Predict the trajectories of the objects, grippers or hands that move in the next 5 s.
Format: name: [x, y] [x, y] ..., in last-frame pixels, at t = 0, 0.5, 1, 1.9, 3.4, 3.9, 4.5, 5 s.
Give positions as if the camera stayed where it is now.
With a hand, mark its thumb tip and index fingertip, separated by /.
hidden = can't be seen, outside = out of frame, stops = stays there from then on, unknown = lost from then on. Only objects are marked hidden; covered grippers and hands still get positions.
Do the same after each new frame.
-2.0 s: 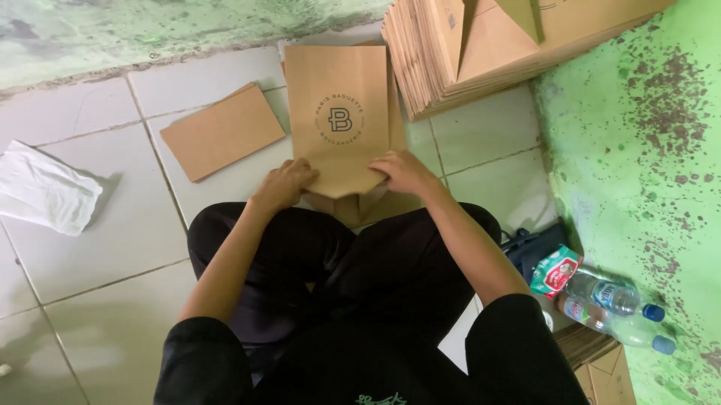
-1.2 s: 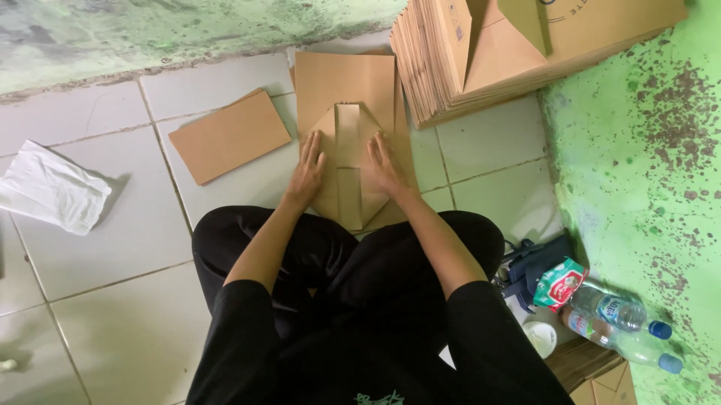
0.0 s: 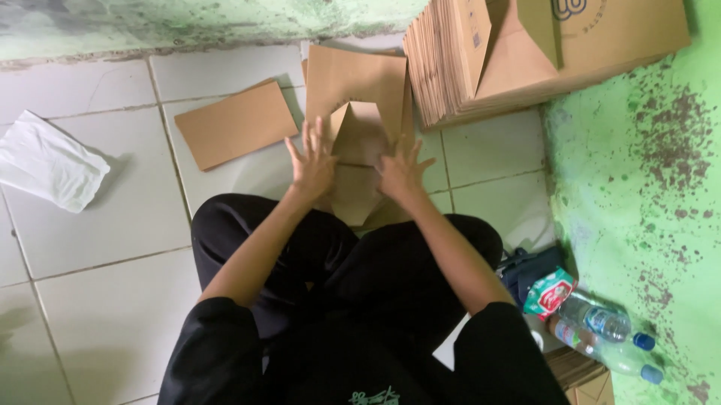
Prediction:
brown paper bag with logo: [355, 133] [352, 129] [352, 124] [352, 124] [349, 111] stops
rectangular brown cardboard insert: [237, 125] [237, 125] [235, 122] [222, 124] [356, 156] [363, 158] [355, 153] [353, 149]
left hand: [337, 159]/[327, 131] [280, 164]/[282, 141] [220, 162]/[194, 145] [200, 161]/[183, 145] [334, 174]/[325, 162] [360, 192]/[333, 169] [366, 191]/[353, 165] [366, 180]/[362, 160]
right hand: [377, 175]/[382, 167] [377, 165]/[376, 141] [261, 139]/[285, 103] [262, 122]/[271, 104] [380, 143]/[403, 141] [381, 144]/[400, 141] [370, 142]/[397, 130] [382, 136]/[382, 136]

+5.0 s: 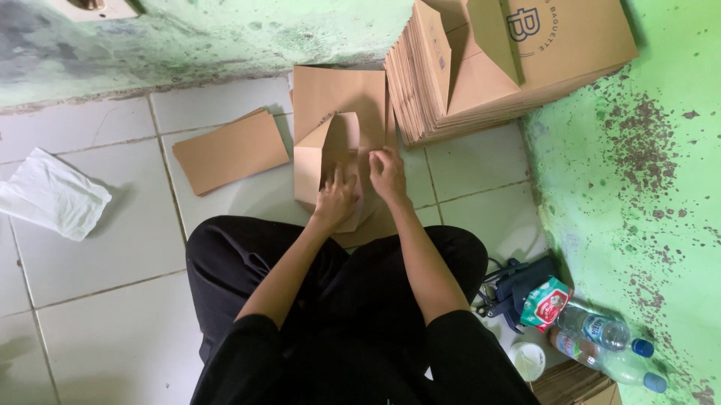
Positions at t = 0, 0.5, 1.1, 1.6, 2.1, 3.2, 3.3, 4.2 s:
brown paper bag with logo: [339, 137] [341, 140] [343, 143] [344, 139] [344, 139] [346, 134] [347, 132] [339, 118]
rectangular brown cardboard insert: [341, 169] [343, 171] [343, 171] [343, 171] [343, 171] [341, 171] [342, 171] [352, 197]
left hand: [357, 199]/[353, 180] [306, 160]/[312, 156] [311, 159]/[318, 153] [342, 201]/[337, 151] [340, 183]/[330, 138] [308, 174]/[309, 147] [310, 168]/[307, 142] [317, 218]/[314, 214]
right hand: [370, 156]/[370, 156] [366, 158]/[366, 161] [369, 153]/[370, 146] [352, 195]/[345, 146] [350, 156]/[381, 117] [359, 169]/[361, 158] [363, 169]/[367, 162] [385, 201]/[378, 214]

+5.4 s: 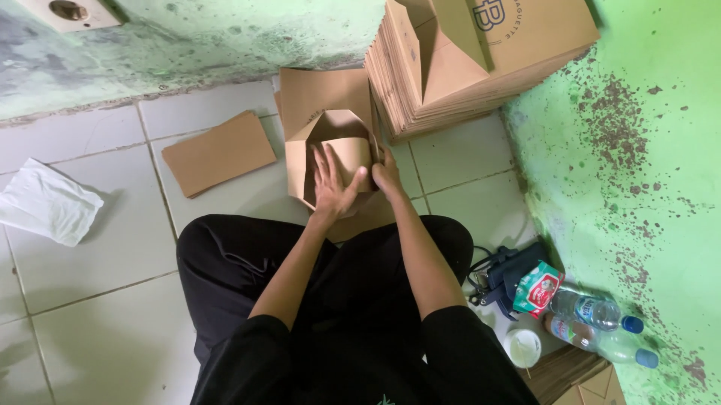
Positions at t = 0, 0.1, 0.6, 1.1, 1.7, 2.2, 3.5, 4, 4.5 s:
brown paper bag with logo: [328, 126] [326, 127] [327, 129] [330, 128] [332, 135] [333, 138] [337, 142] [334, 138] [334, 135]
rectangular brown cardboard insert: [345, 160] [344, 161] [328, 154] stops
left hand: [368, 168]/[327, 143] [372, 178]/[322, 145] [338, 194]/[334, 151] [297, 156]/[304, 148] [313, 151]/[306, 141] [304, 153]/[310, 148] [310, 156]/[307, 151] [327, 175]/[313, 160] [338, 200]/[333, 157]
right hand: [375, 168]/[377, 143] [367, 169]/[373, 145] [355, 149]/[360, 149] [358, 163]/[357, 147] [353, 142]/[359, 124] [356, 145]/[354, 143] [382, 156]/[373, 149] [348, 169]/[361, 145] [342, 199]/[344, 147]

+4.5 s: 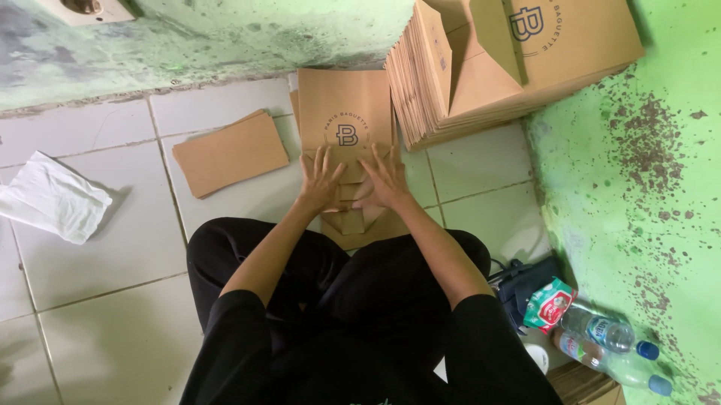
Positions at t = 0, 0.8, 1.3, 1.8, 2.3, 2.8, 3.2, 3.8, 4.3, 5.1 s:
left hand: [347, 210]/[344, 166] [334, 233]/[337, 185] [324, 231]/[331, 190] [322, 222]/[329, 189] [324, 204]/[326, 192] [332, 194]/[339, 184] [344, 197]/[334, 184] [313, 197]/[328, 183] [337, 213]/[348, 200] [335, 217]/[341, 192]
right hand: [353, 211]/[356, 157] [372, 205]/[354, 181] [374, 219]/[372, 195] [373, 216]/[366, 193] [373, 207]/[374, 194] [365, 175]/[370, 177] [349, 199]/[368, 176] [390, 196]/[387, 183] [389, 189]/[386, 186] [340, 209]/[351, 201]

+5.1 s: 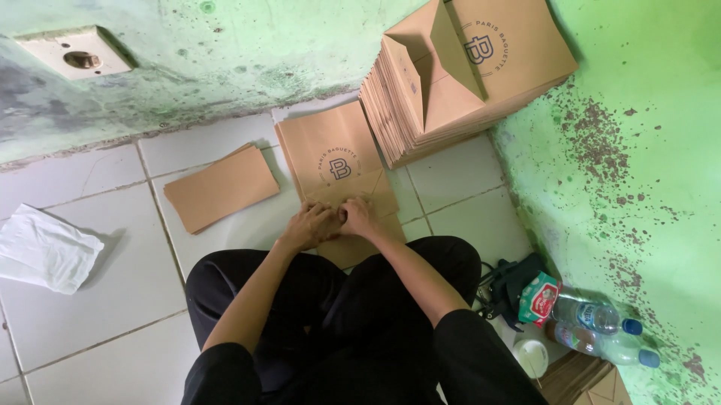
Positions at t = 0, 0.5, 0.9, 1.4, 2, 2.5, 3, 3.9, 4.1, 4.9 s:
brown paper bag with logo: [337, 166] [338, 163] [338, 166] [340, 165] [344, 166] [339, 168] [338, 178] [410, 237] [445, 228] [647, 41]
left hand: [328, 238]/[332, 214] [322, 241]/[331, 213] [323, 241]/[334, 216] [349, 221]/[355, 201] [348, 231]/[361, 203] [346, 234]/[362, 209] [340, 234]/[349, 217] [351, 273]/[335, 242] [373, 258]/[361, 232] [435, 101]/[420, 87]
right hand: [334, 229]/[343, 221] [336, 220]/[346, 209] [344, 193]/[356, 194] [366, 212]/[357, 199] [389, 210]/[387, 209] [389, 209]/[399, 205] [369, 206]/[393, 192] [407, 289]/[443, 239] [430, 281]/[480, 229] [589, 75]/[720, 95]

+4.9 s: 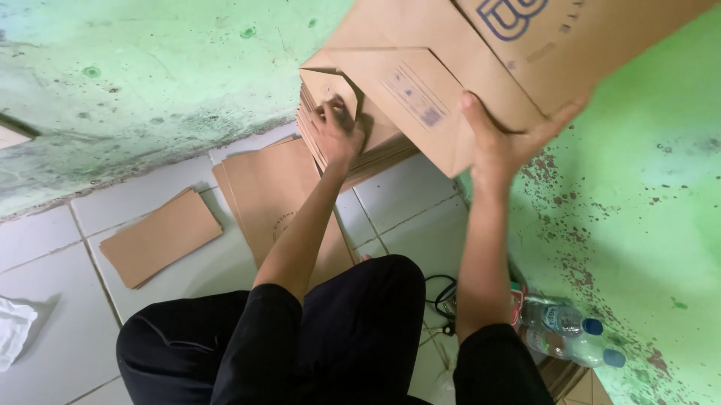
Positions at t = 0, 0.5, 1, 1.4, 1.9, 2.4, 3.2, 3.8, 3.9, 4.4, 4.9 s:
brown paper bag with logo: [496, 51] [395, 67] [391, 70] [397, 101] stops
brown paper bag with logo: [282, 214] [282, 214] [282, 214] [282, 214] [289, 227] [264, 223] [233, 298] [296, 257] [302, 260] [314, 256] [277, 256]
left hand: [361, 120]/[340, 109] [357, 117]/[335, 111] [349, 114]/[333, 98] [316, 167]/[304, 146] [278, 262]/[263, 248] [285, 267]/[265, 254] [289, 309]/[256, 270] [285, 292]/[267, 277] [283, 282]/[264, 279] [296, 290]/[280, 279] [292, 327]/[277, 314]
right hand: [463, 86]/[585, 89] [374, 112]/[422, 101] [369, 139]/[412, 115] [390, 161]/[414, 159] [325, 235]/[338, 214] [311, 226]/[310, 227] [284, 309]/[293, 309] [300, 259]/[281, 240] [314, 259]/[304, 243] [329, 274]/[321, 261] [332, 313]/[317, 295]

